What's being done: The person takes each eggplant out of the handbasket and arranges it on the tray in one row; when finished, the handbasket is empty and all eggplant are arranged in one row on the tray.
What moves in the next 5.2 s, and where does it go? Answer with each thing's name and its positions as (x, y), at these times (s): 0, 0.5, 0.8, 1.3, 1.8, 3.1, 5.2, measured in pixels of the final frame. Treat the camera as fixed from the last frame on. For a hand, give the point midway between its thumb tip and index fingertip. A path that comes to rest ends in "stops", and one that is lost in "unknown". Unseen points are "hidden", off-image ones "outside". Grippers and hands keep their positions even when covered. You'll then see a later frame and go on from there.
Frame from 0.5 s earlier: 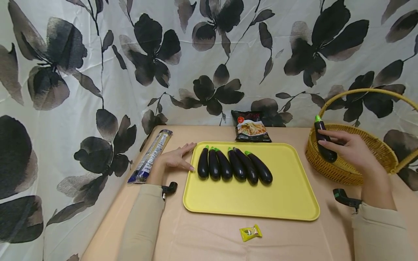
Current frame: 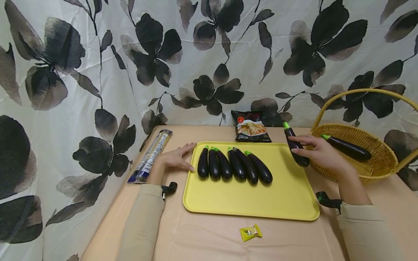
dark purple eggplant with green stem: (297, 146) (285, 156) (279, 162) (275, 166) (272, 168) stops
right hand: (292, 144) (279, 154) (273, 162) (269, 165) (268, 166) (321, 132) (336, 148)

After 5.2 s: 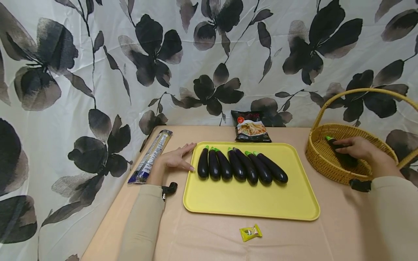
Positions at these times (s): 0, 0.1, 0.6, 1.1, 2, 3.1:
dark purple eggplant with green stem: (342, 152) (341, 152) (341, 143) (339, 138) (303, 151) (287, 165)
right hand: (337, 147) (336, 146) (338, 136) (337, 130) (298, 146) (279, 162)

